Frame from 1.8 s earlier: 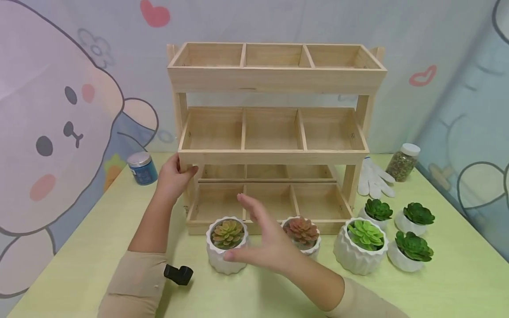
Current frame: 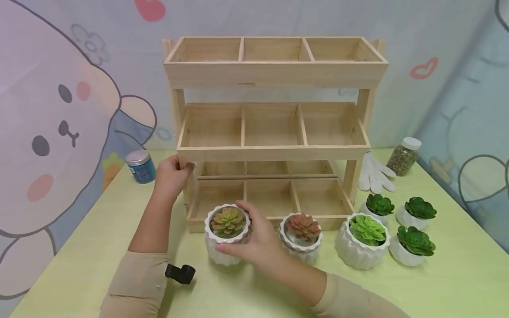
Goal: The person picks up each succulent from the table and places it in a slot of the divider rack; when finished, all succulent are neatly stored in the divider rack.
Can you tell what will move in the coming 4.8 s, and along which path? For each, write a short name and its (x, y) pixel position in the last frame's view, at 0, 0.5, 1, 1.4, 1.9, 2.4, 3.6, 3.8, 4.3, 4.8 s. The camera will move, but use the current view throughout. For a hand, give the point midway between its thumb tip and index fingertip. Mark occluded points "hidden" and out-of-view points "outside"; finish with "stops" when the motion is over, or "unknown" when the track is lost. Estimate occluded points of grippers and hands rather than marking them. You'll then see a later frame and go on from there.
olive-green succulent in white ribbed pot: (227, 232) (214, 204) (211, 188) (215, 191) (215, 195) stops
right hand: (226, 220) (215, 192) (213, 177) (217, 180) (217, 185) (217, 186) (282, 221) (291, 221) (295, 228) (293, 229)

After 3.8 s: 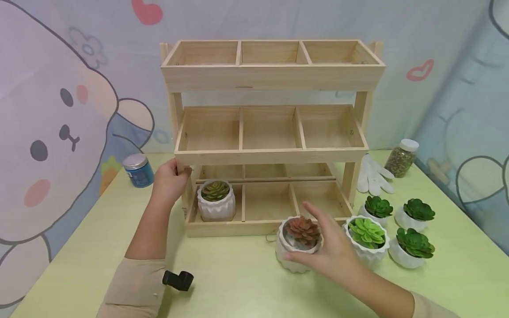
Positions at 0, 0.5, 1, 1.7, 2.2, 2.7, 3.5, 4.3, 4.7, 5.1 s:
red succulent in white ribbed pot: (299, 242) (300, 243) (300, 242) (294, 231) (277, 207) (266, 189) (266, 197) stops
right hand: (290, 225) (294, 231) (292, 232) (287, 222) (272, 199) (262, 180) (263, 187) (264, 188) (276, 192) (310, 206)

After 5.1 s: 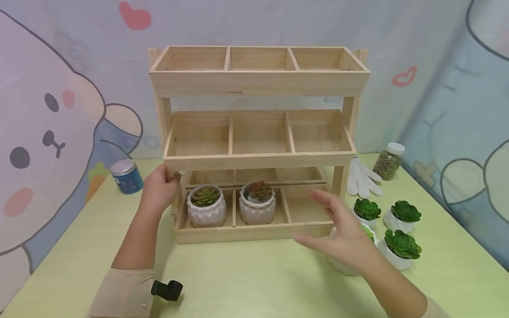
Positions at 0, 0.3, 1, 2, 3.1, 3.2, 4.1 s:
light green succulent in white ribbed pot: (358, 241) (358, 241) (352, 245) (352, 244) (317, 193) (316, 193) (309, 198)
right hand: (299, 210) (330, 214) (344, 229) (343, 229) (310, 185) (309, 184) (304, 189)

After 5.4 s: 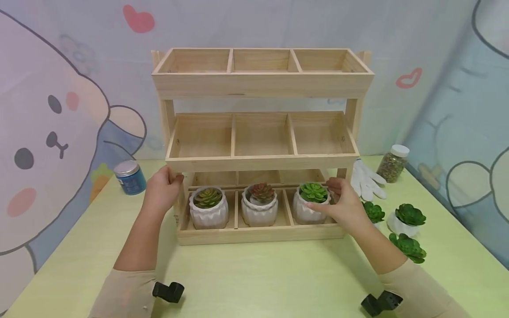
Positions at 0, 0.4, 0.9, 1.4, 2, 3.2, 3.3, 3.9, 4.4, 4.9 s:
dark green succulent in small white pot: (408, 248) (408, 248) (408, 248) (408, 248) (412, 253) (400, 248) (392, 250) (324, 253) (275, 226) (228, 166)
right hand: (314, 189) (339, 193) (396, 202) (401, 225) (395, 241) (380, 241) (372, 243) (316, 247) (272, 224) (228, 169)

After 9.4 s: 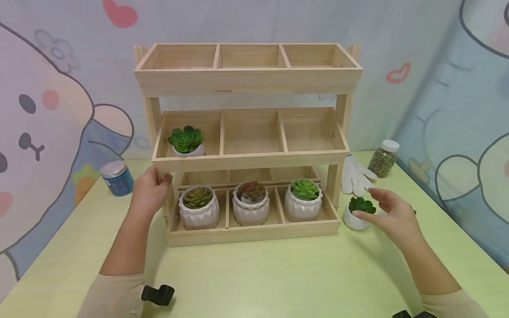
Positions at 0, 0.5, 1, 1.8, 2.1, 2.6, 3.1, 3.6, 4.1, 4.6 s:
dark green succulent in small white pot: (360, 213) (360, 213) (361, 213) (361, 213) (362, 212) (358, 204) (329, 186) (281, 144) (260, 131) (252, 135)
right hand: (354, 196) (352, 202) (348, 205) (349, 207) (350, 204) (345, 198) (317, 182) (273, 145) (253, 132) (246, 137)

